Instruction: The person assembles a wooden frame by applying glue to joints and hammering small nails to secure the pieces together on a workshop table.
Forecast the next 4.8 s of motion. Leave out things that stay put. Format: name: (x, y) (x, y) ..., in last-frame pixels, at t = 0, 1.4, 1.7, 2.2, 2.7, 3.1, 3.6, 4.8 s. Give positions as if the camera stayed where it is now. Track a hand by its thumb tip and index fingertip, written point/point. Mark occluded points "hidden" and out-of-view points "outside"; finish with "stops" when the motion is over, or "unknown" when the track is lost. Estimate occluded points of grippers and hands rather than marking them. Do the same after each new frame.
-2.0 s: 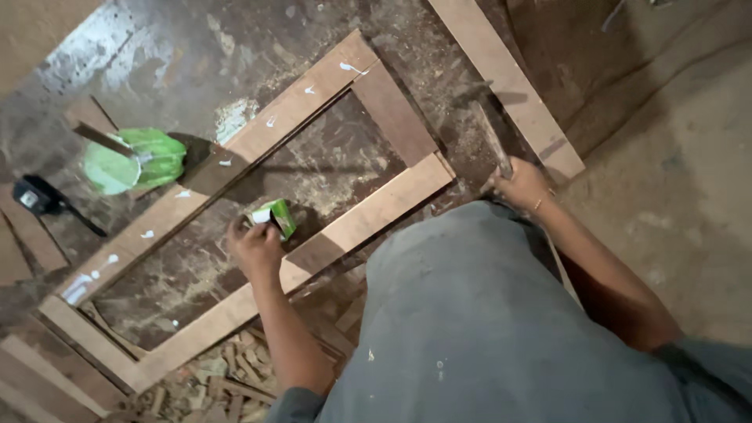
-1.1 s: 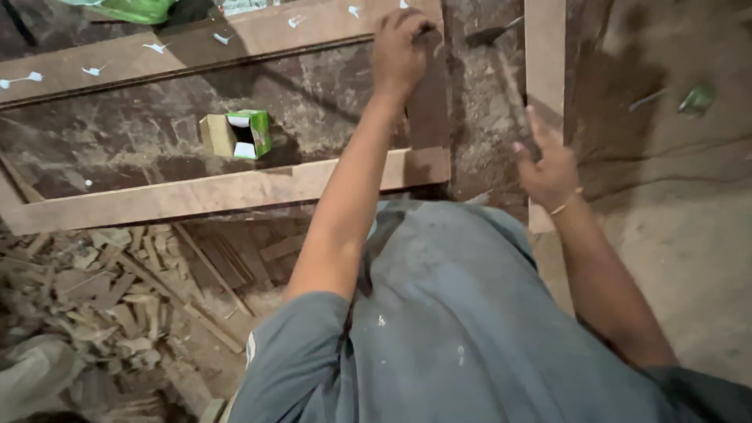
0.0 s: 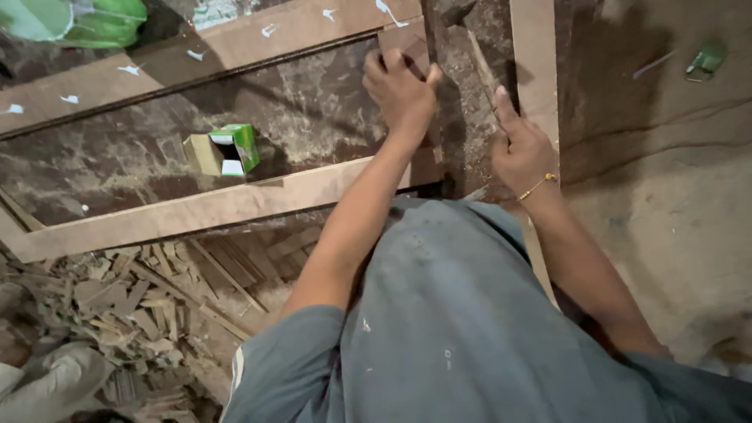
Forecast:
hammer with wooden handle: (483, 68) (472, 70) (443, 52) (433, 57) (439, 65) (448, 68) (465, 63) (452, 50)
right hand: (499, 131)/(496, 88) (497, 124)/(492, 92) (474, 115)/(465, 72) (460, 120)/(451, 81) (458, 129)/(456, 96) (482, 132)/(469, 91) (477, 129)/(476, 97) (481, 120)/(471, 82)

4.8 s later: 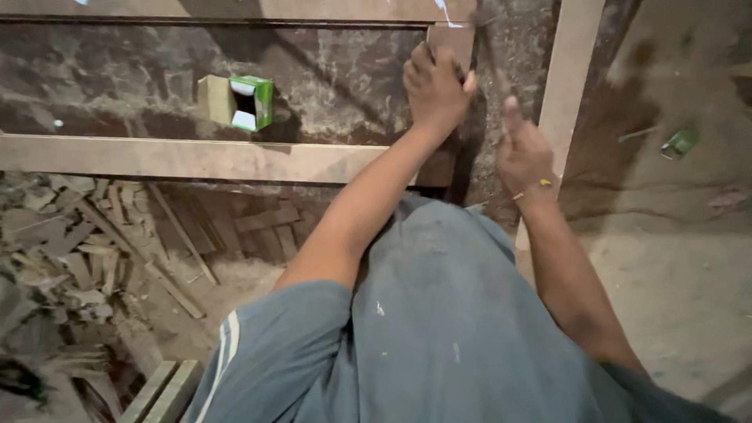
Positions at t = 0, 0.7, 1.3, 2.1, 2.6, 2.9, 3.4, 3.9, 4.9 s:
hammer with wooden handle: (497, 67) (517, 78) (522, 84) (560, 71) (510, 64) (503, 51) (528, 55) (492, 64) (506, 80)
small green cardboard nail box: (241, 102) (241, 102) (245, 113) (262, 85) stops
left hand: (470, 76)/(445, 56) (289, 83)/(278, 71) (238, 115)/(237, 106) (343, 56)/(339, 38) (457, 18)/(458, 3) (459, 13)/(459, 3) (447, 19)/(447, 5) (386, 43)/(391, 42) (453, 49)/(458, 39)
right hand: (504, 139)/(508, 99) (504, 147)/(523, 105) (503, 146)/(531, 109) (523, 150)/(553, 130) (515, 142)/(532, 105) (515, 133)/(525, 95) (521, 136)/(543, 107) (508, 144)/(514, 106) (503, 158)/(516, 127)

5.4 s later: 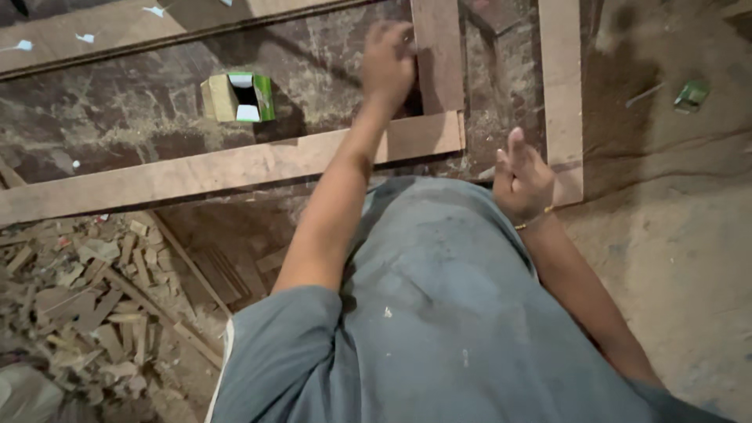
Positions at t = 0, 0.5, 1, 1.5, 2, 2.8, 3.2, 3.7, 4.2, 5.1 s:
hammer with wooden handle: (497, 76) (461, 95) (478, 91) (462, 115) (518, 154) (485, 144) (490, 136) (524, 140) (504, 140) (523, 91)
left hand: (405, 53)/(409, 31) (239, 102)/(238, 92) (237, 101)/(240, 91) (245, 106)/(245, 100) (367, 109)/(354, 108) (442, 110)/(448, 103) (414, 92)/(421, 69) (405, 76)/(405, 76) (442, 83)/(446, 67) (459, 57)/(468, 34)
right hand: (496, 153)/(502, 130) (488, 159)/(487, 127) (487, 154)/(496, 134) (482, 155)/(483, 126) (505, 195)/(521, 170) (499, 195)/(502, 166) (502, 195)/(506, 167) (511, 198)/(528, 176) (503, 194)/(518, 164) (514, 150)/(527, 116)

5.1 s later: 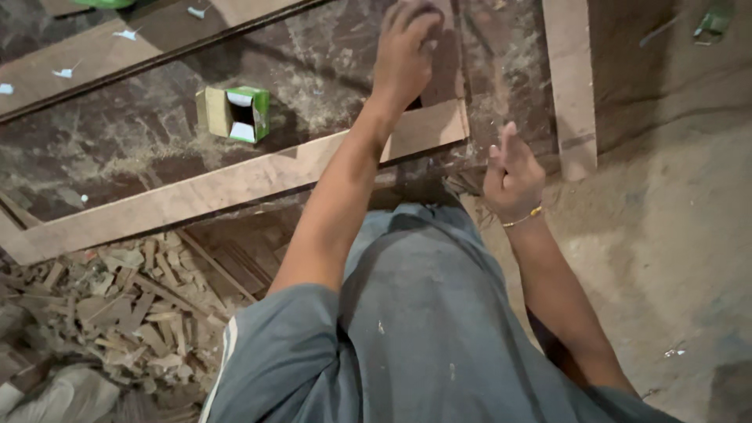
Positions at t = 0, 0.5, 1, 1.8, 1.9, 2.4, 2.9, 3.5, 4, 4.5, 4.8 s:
hammer with wooden handle: (498, 80) (469, 67) (524, 116) (484, 98) (487, 92) (478, 78) (521, 81) (501, 94) (475, 63) (465, 78) (476, 122)
left hand: (430, 40)/(436, 15) (242, 114)/(239, 105) (244, 111)/(243, 109) (395, 68)/(400, 55) (428, 47)/(431, 34) (441, 36)/(444, 29) (310, 67)/(300, 52) (239, 110)/(239, 108) (220, 106)/(215, 105) (273, 102)/(268, 94) (369, 107)/(367, 108)
right hand: (497, 144)/(502, 112) (485, 142)/(487, 111) (493, 145)/(492, 139) (488, 162)/(497, 128) (489, 158)/(498, 123) (496, 151)/(498, 106) (504, 139)/(518, 107) (489, 140)/(502, 114) (487, 142)/(490, 108) (480, 147)/(484, 113) (474, 181)/(486, 150)

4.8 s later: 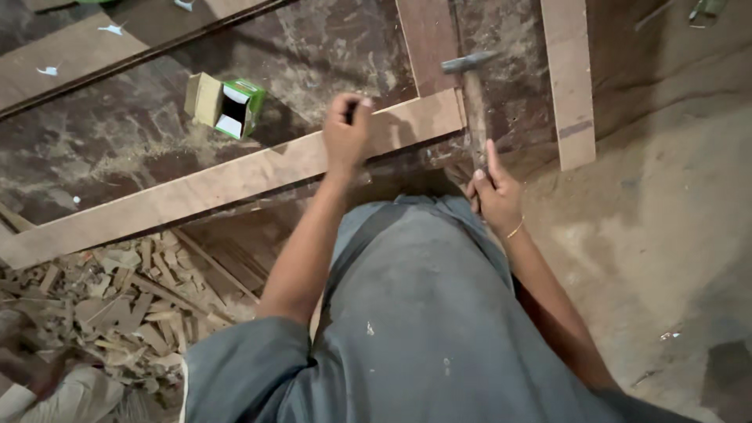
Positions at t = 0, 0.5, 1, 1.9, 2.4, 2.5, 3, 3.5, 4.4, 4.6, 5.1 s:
hammer with wooden handle: (476, 112) (460, 118) (487, 105) (462, 116) (458, 109) (462, 107) (477, 68) (488, 44) (468, 42) (475, 49) (476, 52)
left hand: (365, 100)/(363, 101) (391, 104)/(386, 108) (394, 105)/(387, 107) (393, 107)/(390, 101) (410, 105)/(408, 71) (412, 104)/(416, 69) (412, 108)/(415, 78) (420, 102)/(414, 76) (420, 91)/(415, 72) (416, 90)/(417, 68) (415, 97)/(423, 73)
right hand: (476, 173)/(487, 140) (474, 178)/(478, 146) (488, 164)/(497, 132) (482, 164)/(483, 133) (496, 149)/(489, 134) (513, 142)/(493, 117) (537, 57)/(528, 52) (566, 23)/(546, 22) (543, 18)/(518, 13) (541, 27)/(518, 28) (563, 18)/(533, 20)

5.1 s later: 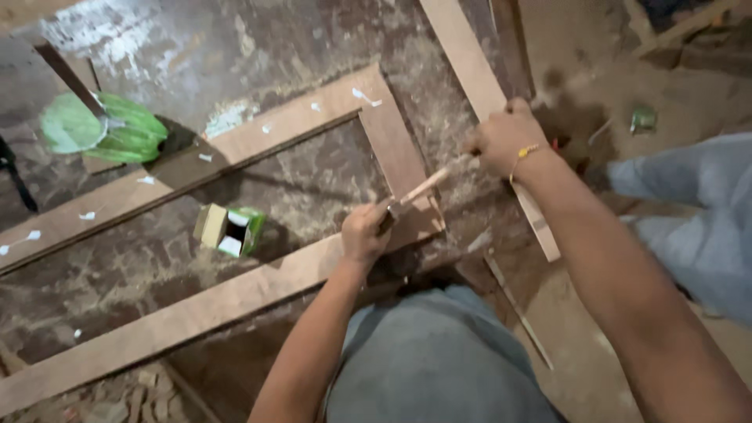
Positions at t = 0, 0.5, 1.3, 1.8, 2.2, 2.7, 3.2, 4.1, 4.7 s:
hammer with wooden handle: (432, 181) (470, 159) (425, 171) (425, 174) (449, 204) (437, 220) (441, 223) (458, 233) (442, 226)
left hand: (391, 218)/(394, 200) (390, 210)/(386, 187) (382, 208)/(388, 187) (386, 209)/(390, 184) (383, 205)/(385, 177) (399, 170)/(381, 167) (396, 170)/(379, 161) (398, 174)/(380, 168) (399, 174)/(383, 167)
right hand: (489, 153)/(470, 155) (533, 140)/(513, 136) (477, 149)/(461, 144) (484, 148)/(465, 147) (491, 231)/(478, 210) (466, 266)/(457, 240) (463, 263)/(458, 242) (460, 267)/(467, 250) (460, 270)/(458, 244)

